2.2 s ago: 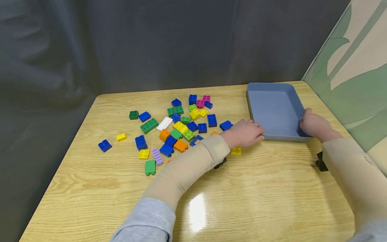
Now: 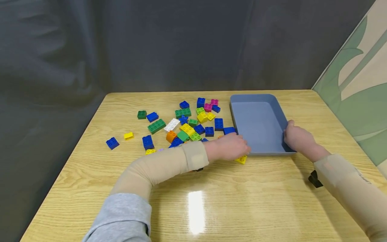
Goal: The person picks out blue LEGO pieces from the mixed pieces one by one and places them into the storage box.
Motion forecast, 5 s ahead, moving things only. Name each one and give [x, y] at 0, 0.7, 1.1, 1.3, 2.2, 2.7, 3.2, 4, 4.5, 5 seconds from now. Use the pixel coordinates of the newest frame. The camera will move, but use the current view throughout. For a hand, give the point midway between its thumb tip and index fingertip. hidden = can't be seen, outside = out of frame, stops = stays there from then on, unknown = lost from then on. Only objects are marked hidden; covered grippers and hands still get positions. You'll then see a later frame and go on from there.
blue LEGO brick: [229, 130] [229, 130] [229, 130] [229, 130] [230, 130] [231, 130] [230, 124] [253, 132] [252, 143] [250, 145]
left hand: [251, 155] [250, 155] [249, 155] [249, 147] [236, 129] [235, 130] [235, 123] [257, 134] [255, 144] [252, 146]

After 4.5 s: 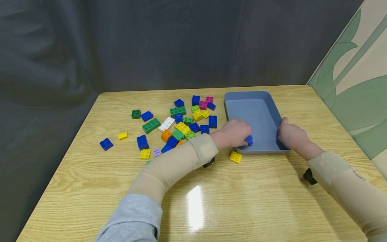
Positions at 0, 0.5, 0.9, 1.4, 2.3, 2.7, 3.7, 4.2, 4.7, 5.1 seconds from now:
blue rectangular LEGO brick: [213, 122] [213, 122] [213, 122] [214, 122] [215, 122] [215, 122] [241, 121] [241, 128] [240, 130] [237, 130]
left hand: [250, 141] [248, 144] [249, 142] [237, 121] [222, 122] [222, 121] [247, 121] [248, 126] [247, 129] [245, 130]

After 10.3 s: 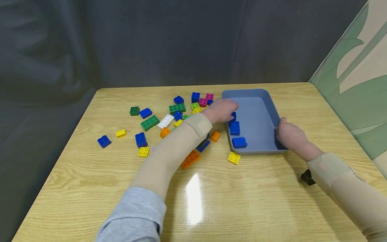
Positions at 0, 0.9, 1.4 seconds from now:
left hand: [240, 114] [218, 117] unknown

